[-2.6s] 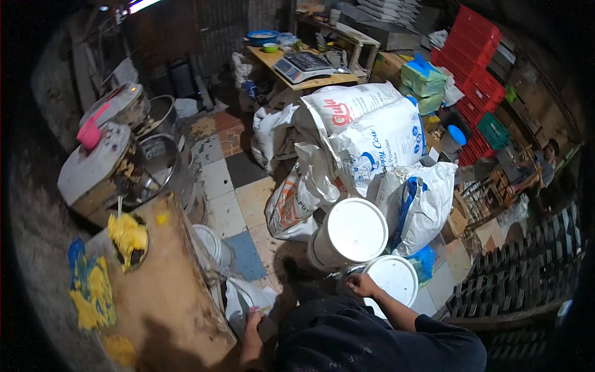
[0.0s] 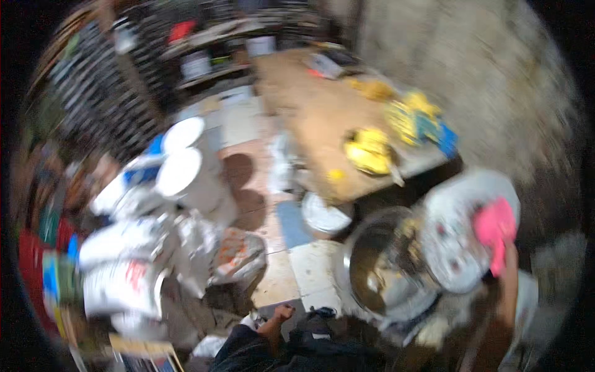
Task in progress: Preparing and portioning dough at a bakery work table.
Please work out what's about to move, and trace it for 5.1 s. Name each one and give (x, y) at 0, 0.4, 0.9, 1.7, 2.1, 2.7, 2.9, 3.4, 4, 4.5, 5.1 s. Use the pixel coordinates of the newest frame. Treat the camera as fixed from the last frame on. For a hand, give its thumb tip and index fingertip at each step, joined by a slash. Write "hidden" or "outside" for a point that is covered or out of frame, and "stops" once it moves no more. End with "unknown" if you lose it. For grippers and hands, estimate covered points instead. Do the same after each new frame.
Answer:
pink plastic water dipper: (496, 225) (508, 244) (461, 356) outside outside outside outside outside outside outside outside
left hand: (293, 310)/(290, 310) (280, 323)/(277, 325) (308, 365)/(304, 358) (325, 342)/(319, 340) (313, 351)/(309, 350) (311, 351)/(308, 349) (302, 349)/(299, 347) (305, 352)/(304, 350) (304, 351)/(306, 348) (315, 353)/(310, 352) (312, 349)/(306, 348)
right hand: (503, 238)/(495, 233) (491, 225)/(483, 223) (459, 363)/(448, 367) outside outside outside outside outside outside outside outside

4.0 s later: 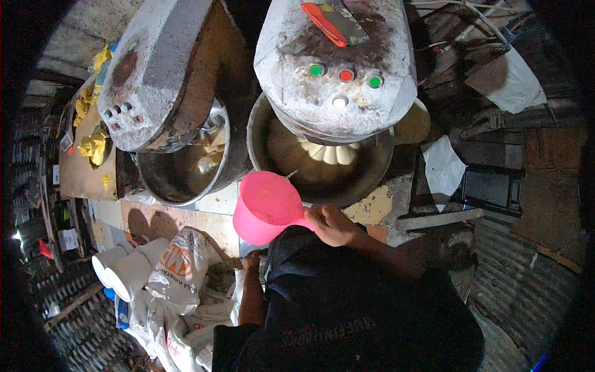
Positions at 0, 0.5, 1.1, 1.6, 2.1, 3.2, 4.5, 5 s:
pink plastic water dipper: (268, 206) (267, 205) (262, 207) (262, 208) (264, 208) (265, 206) (113, 64) (113, 64)
left hand: (258, 251)/(258, 247) (261, 245)/(262, 247) (258, 245)/(259, 247) (259, 245)/(259, 248) (260, 243)/(263, 247) (261, 245)/(263, 246) (227, 284)/(233, 283) (187, 259)/(193, 261)
right hand: (307, 212)/(315, 222) (308, 211)/(302, 212) (304, 212)/(296, 213) (303, 213)/(297, 215) (306, 216)/(303, 215) (306, 212)/(313, 217) (88, 149)/(93, 138) (71, 106)/(74, 95)

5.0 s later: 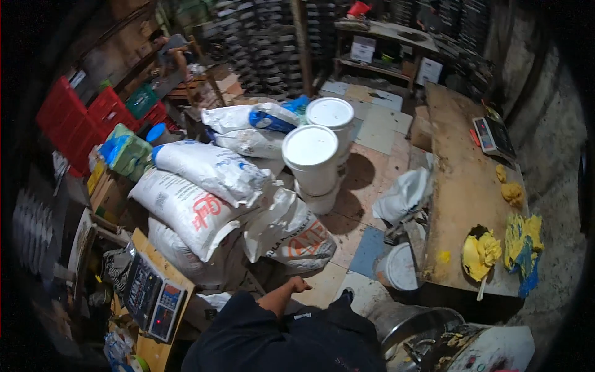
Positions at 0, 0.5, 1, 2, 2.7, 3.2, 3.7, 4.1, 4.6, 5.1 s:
pale dough ball: hidden hidden hidden hidden hidden (332, 26) (373, 19) (375, 13) (376, 21) (386, 26)
left hand: (311, 287)/(305, 287) (316, 247)/(320, 244) (355, 150)/(357, 148) (350, 115)/(348, 118) (364, 62)/(363, 63) (340, 27)/(336, 28) (374, 22)/(368, 16) (376, 15)/(372, 14) (376, 21)/(377, 23) (383, 23)/(385, 27)
right hand: (527, 331)/(531, 328) (495, 209)/(497, 210) (438, 111)/(440, 110) (405, 65)/(405, 63) (398, 36)/(399, 35) (384, 26)/(384, 26) (377, 22)/(375, 24) (377, 12)/(375, 11) (377, 17)/(375, 20) (415, 41)/(416, 38)

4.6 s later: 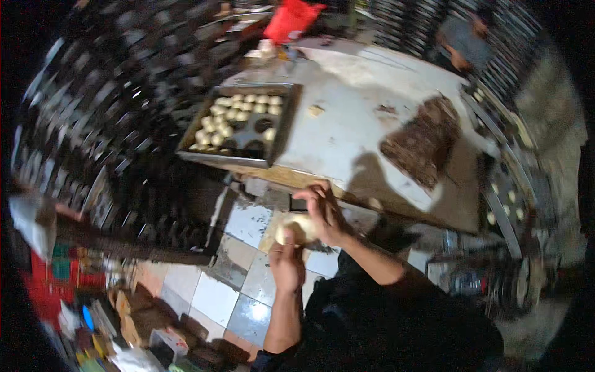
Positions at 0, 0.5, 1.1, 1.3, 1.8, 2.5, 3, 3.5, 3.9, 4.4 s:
pale dough ball: (296, 231) (352, 207) (376, 174) (362, 186) (366, 164) (403, 155) (396, 160) (319, 267) (375, 268) (502, 215)
metal spoon: hidden hidden hidden hidden (400, 122) hidden hidden hidden hidden (454, 167)
left hand: (294, 235)/(302, 232) (339, 202)/(347, 201) (366, 178)/(366, 176) (351, 195)/(350, 190) (362, 168)/(356, 162) (397, 147)/(399, 150) (410, 182)/(393, 149) (336, 271)/(326, 256) (366, 281)/(382, 257) (515, 226)/(504, 203)
right hand: (304, 206)/(299, 202) (439, 183)/(444, 173) (426, 137)/(424, 130) (416, 131)/(417, 130) (413, 123)/(414, 129) (432, 186)/(431, 179) (407, 170)/(410, 161) (338, 273)/(334, 253) (388, 272)/(394, 257) (506, 225)/(509, 216)

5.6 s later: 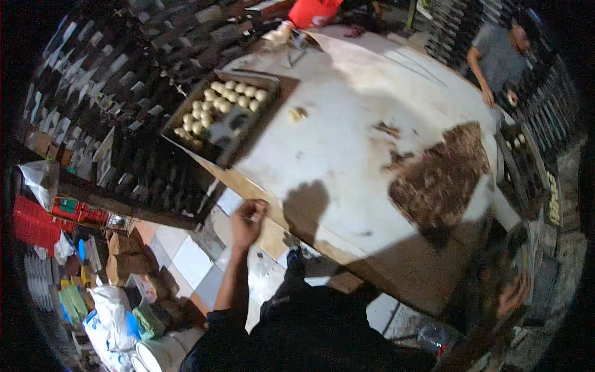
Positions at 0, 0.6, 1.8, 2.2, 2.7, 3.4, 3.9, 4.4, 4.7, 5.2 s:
pale dough ball: (197, 144) (197, 144) (309, 265) (304, 233) (289, 223) (349, 195) (377, 195) (344, 205) (234, 278) (234, 321)
metal spoon: (453, 233) (453, 233) (453, 233) (448, 225) (441, 214) (402, 195) (426, 231) hidden hidden hidden
left hand: (265, 208)/(263, 204) (249, 156)/(245, 144) (289, 279)/(306, 279) (288, 245)/(310, 228) (294, 214)/(303, 198) (352, 184)/(357, 180) (380, 182)/(391, 182) (352, 248)/(341, 197) (221, 297)/(242, 275) (243, 331)/(244, 301)
right hand: (516, 292)/(527, 279) (412, 266)/(414, 259) (319, 264)/(317, 258) (454, 236)/(461, 229) (439, 229)/(440, 215) (408, 205)/(401, 205) (420, 239)/(425, 229) (348, 231)/(365, 216) (241, 299)/(248, 283) (239, 339)/(241, 332)

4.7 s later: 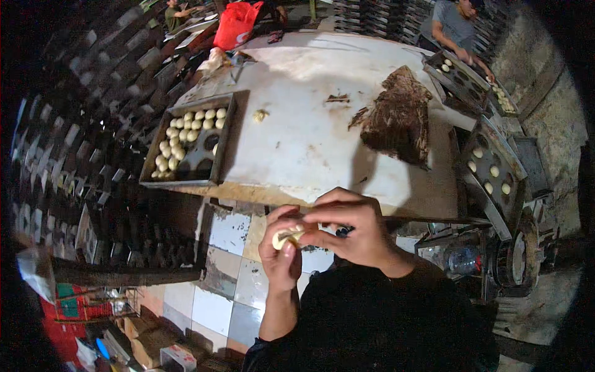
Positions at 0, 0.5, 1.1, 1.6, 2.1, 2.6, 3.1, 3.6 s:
pale dough ball: (287, 237) (311, 275) (506, 200) (505, 195) stops
pale dough ball: hidden hidden hidden hidden hidden (177, 170) (205, 140) (422, 167)
left hand: (291, 247)/(296, 223) (322, 279)/(308, 247) (512, 220)/(503, 191) (493, 240)/(496, 229) (431, 205)/(426, 194) (190, 159)/(188, 159) (204, 147)/(201, 146) (427, 174)/(416, 153)
right hand: (309, 237)/(308, 216) (327, 279)/(327, 264) (499, 219)/(500, 206) (498, 224)/(496, 216) (483, 216)/(484, 205) (452, 204)/(452, 191) (441, 177)/(444, 178) (424, 186)/(428, 162)

